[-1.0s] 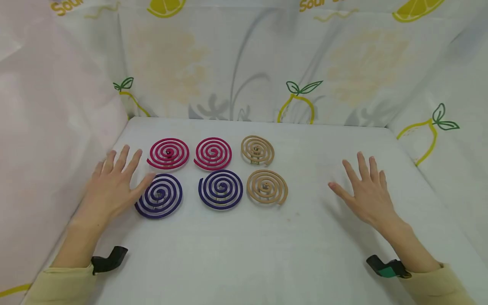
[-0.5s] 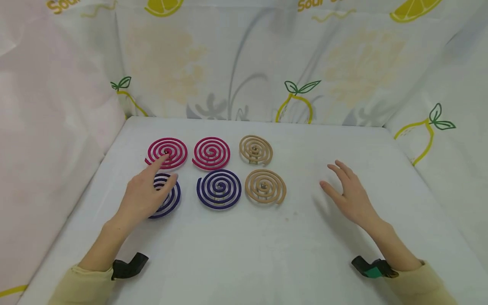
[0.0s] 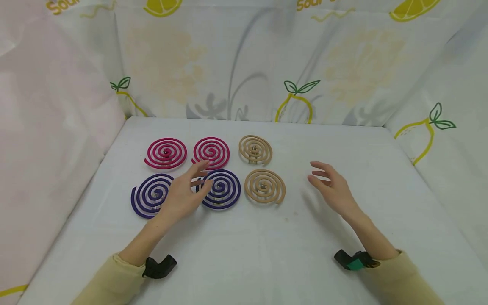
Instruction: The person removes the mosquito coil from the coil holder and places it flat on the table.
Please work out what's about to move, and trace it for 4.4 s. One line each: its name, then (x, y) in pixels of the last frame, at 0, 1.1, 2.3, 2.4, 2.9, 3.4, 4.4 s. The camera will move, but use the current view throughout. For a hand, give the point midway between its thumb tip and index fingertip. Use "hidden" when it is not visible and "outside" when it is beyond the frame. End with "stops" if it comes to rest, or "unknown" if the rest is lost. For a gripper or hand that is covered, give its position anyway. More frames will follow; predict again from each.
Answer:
left hand: (206, 173) (247, 178) (254, 185) (253, 185) (251, 183) stops
right hand: (306, 170) (287, 170) (277, 181) (277, 182) (276, 182) (278, 180) (281, 179)

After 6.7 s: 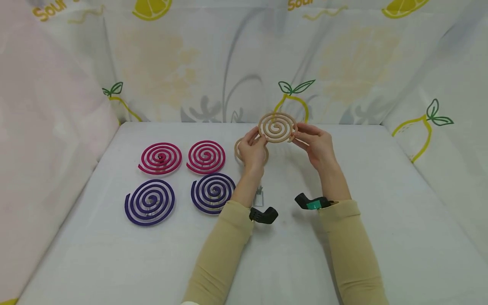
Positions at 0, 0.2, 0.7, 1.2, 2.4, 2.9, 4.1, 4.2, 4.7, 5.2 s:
beige mosquito coil: (278, 127) (277, 130) (281, 134) (284, 140) (284, 144) stops
left hand: (258, 131) (258, 133) (264, 138) (267, 143) (274, 148) (276, 149) (275, 135) (265, 131) (232, 119) (227, 136)
right hand: (291, 127) (291, 129) (295, 134) (299, 140) (299, 144) (298, 144) (301, 123) (301, 119) (293, 113) (277, 125)

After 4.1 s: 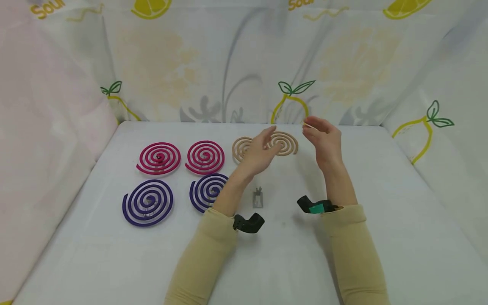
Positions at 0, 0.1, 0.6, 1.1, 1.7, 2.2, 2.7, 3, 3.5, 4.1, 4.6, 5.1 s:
left hand: (275, 135) (265, 131) (232, 119) (227, 136) (231, 145) (231, 148) (231, 148) (230, 149) (231, 149) (231, 148) (231, 145) (233, 143)
right hand: (301, 123) (301, 120) (293, 113) (277, 125) (267, 139) (263, 146) (261, 150) (261, 151) (260, 151) (260, 150) (262, 148) (266, 146)

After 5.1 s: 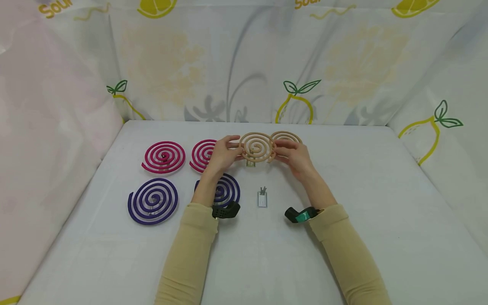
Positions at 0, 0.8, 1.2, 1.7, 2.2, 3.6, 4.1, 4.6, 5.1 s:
beige mosquito coil: (257, 147) (266, 148) (276, 153) (285, 159) (286, 163) (290, 171) stops
left hand: (238, 142) (247, 144) (257, 149) (265, 154) (267, 158) (270, 162) stops
right hand: (270, 145) (281, 144) (291, 149) (298, 153) (301, 156) (304, 162) stops

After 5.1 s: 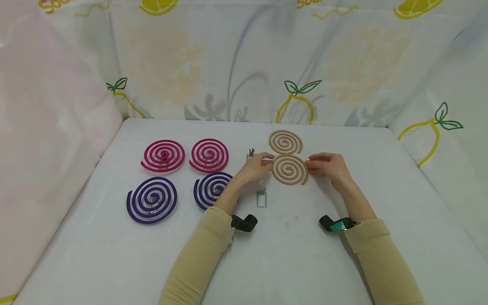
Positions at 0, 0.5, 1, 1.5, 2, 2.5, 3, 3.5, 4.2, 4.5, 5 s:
left hand: (270, 161) (270, 161) (269, 160) (266, 155) (240, 161) (203, 173) (201, 181) (203, 184) stops
right hand: (305, 160) (305, 160) (304, 160) (306, 150) (288, 150) (259, 157) (240, 175) (234, 187) (229, 194) stops

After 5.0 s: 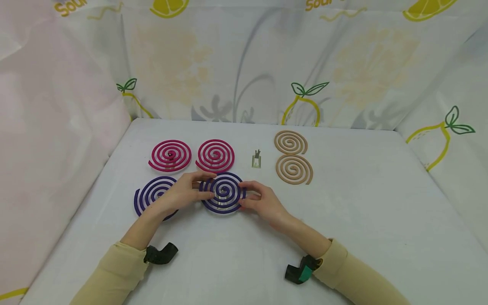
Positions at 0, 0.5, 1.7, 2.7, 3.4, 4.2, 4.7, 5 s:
purple mosquito coil: (223, 192) (223, 191) (240, 184) (287, 179) (293, 179) (297, 190) (294, 198) (295, 201)
left hand: (211, 186) (210, 184) (219, 178) (261, 169) (268, 171) (274, 182) (275, 187) (275, 189)
right hand: (235, 195) (236, 192) (255, 182) (302, 175) (309, 176) (311, 186) (309, 192) (309, 193)

